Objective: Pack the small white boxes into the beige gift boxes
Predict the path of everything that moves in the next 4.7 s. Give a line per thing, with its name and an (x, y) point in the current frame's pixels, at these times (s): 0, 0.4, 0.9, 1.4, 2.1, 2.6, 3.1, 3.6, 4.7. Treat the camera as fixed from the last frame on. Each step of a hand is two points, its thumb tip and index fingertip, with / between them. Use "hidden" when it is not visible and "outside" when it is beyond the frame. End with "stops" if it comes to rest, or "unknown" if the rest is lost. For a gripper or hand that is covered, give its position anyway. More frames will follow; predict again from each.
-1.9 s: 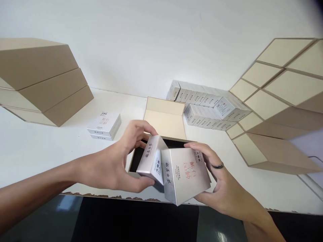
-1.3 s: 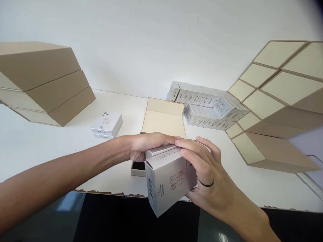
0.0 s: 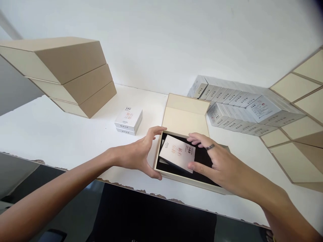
small white box: (177, 153) (175, 157) (175, 161) stops
small white box: (129, 118) (129, 118) (129, 118) (129, 118) (129, 118) (131, 118) (132, 124) (182, 146) (204, 144)
small white box: (129, 128) (129, 128) (129, 128) (129, 128) (129, 128) (133, 127) (140, 132) (196, 173) (172, 153)
beige gift box with black lining: (189, 158) (190, 158) (192, 162) (195, 163) (198, 163) stops
left hand: (157, 180)/(166, 127) (156, 178)/(167, 127) (159, 177)/(169, 129) (160, 181)/(169, 132) (135, 125)/(119, 116) (136, 130)/(122, 118) (136, 139)/(119, 122) (172, 176)/(170, 133) (167, 173)/(166, 135)
right hand: (188, 162)/(188, 136) (185, 185)/(181, 144) (181, 180)/(178, 141) (176, 184)/(175, 141) (185, 175)/(191, 141) (179, 181)/(179, 149) (179, 183)/(183, 143) (192, 185)/(200, 127) (213, 123)/(196, 114)

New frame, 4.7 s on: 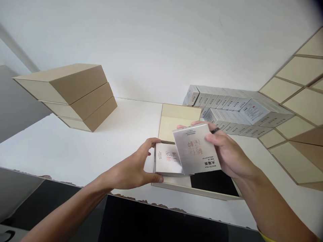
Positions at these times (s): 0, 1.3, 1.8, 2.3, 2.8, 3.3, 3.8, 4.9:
small white box: (197, 149) (188, 158) (203, 168) (208, 171) (207, 177) (207, 180) (206, 179) (203, 177)
small white box: (169, 160) (180, 173) (202, 183) (206, 187) hidden hidden hidden hidden
left hand: (165, 179)/(163, 143) (156, 188)/(156, 138) (148, 179)/(149, 160) (148, 177)/(150, 159) (187, 202)/(190, 170) (181, 198)/(190, 176) (183, 198)/(190, 166) (165, 119)/(160, 120)
right hand: (202, 130)/(189, 122) (191, 176)/(177, 131) (210, 182)/(193, 145) (214, 188)/(197, 149) (211, 214)/(197, 173) (208, 200)/(203, 187) (201, 200)/(200, 186) (203, 200)/(202, 186)

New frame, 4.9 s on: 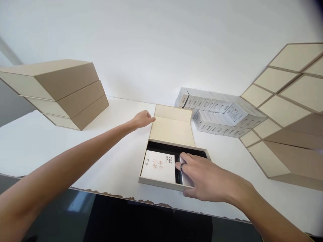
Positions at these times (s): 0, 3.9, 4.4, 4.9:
beige gift box with black lining: (175, 163) (111, 55) stops
left hand: (156, 118)/(151, 119) (144, 157)/(144, 143) (194, 172)/(199, 155) (178, 174)/(183, 159)

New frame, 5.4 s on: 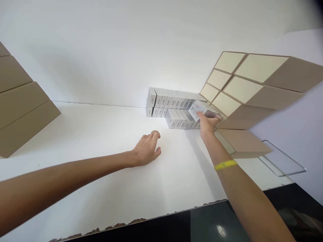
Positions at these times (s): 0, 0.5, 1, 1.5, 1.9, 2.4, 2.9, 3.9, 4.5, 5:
small white box: (170, 118) (170, 118) (171, 118) (170, 130) (166, 132) (167, 133) (163, 164) (162, 167) (163, 196) (157, 191)
small white box: (198, 111) (195, 154) (195, 155) (187, 148) (183, 147) (185, 149) (180, 162) (163, 170) (155, 193) (147, 193)
pair of small white boxes: (209, 113) (202, 148) (202, 149) (195, 143) (190, 142) (194, 144) (185, 151) (173, 153) (161, 168) (156, 164)
left hand: (158, 146)/(160, 139) (172, 130)/(178, 120) (174, 126)/(177, 120) (169, 135)/(173, 130) (168, 144)/(163, 135) (166, 143)/(161, 128) (162, 143)/(154, 152) (154, 150)/(158, 160) (153, 222)/(157, 156) (147, 213)/(154, 154)
right hand: (202, 112)/(209, 111) (194, 164)/(213, 145) (195, 165)/(208, 147) (184, 155)/(203, 142) (181, 151)/(197, 140) (184, 154)/(201, 143) (180, 172)/(190, 147) (154, 182)/(178, 152) (162, 209)/(174, 155) (154, 210)/(155, 157)

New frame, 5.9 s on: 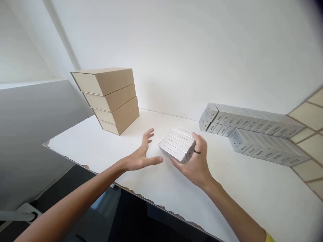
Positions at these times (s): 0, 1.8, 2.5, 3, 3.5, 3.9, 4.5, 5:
small white box: (172, 151) (176, 140) (145, 124) (175, 134) (182, 140) (194, 165) (204, 179) (202, 175)
small white box: (176, 147) (176, 155) (144, 132) (145, 129) (148, 129) (170, 153) (184, 164) (187, 166)
pair of small white boxes: (182, 139) (175, 161) (143, 140) (144, 135) stops
left hand: (162, 160)/(154, 130) (172, 138)/(173, 140) (144, 120)/(148, 124) (152, 135)/(138, 123) (152, 130)/(139, 124) (178, 143)/(167, 142) (192, 173)/(181, 158) (189, 172)/(182, 163)
right hand: (172, 156)/(191, 134) (183, 136)/(173, 141) (149, 122)/(151, 124) (177, 131)/(174, 135) (182, 144)/(185, 142) (198, 169)/(197, 160) (198, 184)/(203, 175) (186, 187)/(201, 164)

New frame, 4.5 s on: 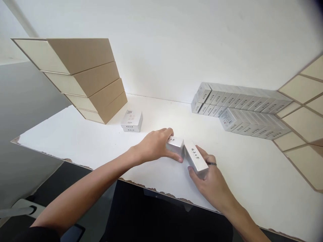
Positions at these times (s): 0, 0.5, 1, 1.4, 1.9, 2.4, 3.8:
small white box: (196, 159) (193, 156) (185, 151) (193, 157) (190, 171) (196, 166) (170, 169)
small white box: (175, 147) (178, 149) (178, 142) (179, 152) (178, 164) (185, 162) hidden
left hand: (183, 155)/(172, 141) (180, 154)/(173, 146) (192, 165)/(178, 145) (189, 154)/(178, 147) (185, 144)/(197, 161) (188, 185)/(193, 146) (165, 175)/(173, 160)
right hand: (189, 165)/(195, 155) (178, 168)/(193, 146) (172, 162)/(188, 147) (176, 171)/(188, 148) (187, 170)/(187, 153) (178, 179)/(189, 155) (177, 162)/(155, 142)

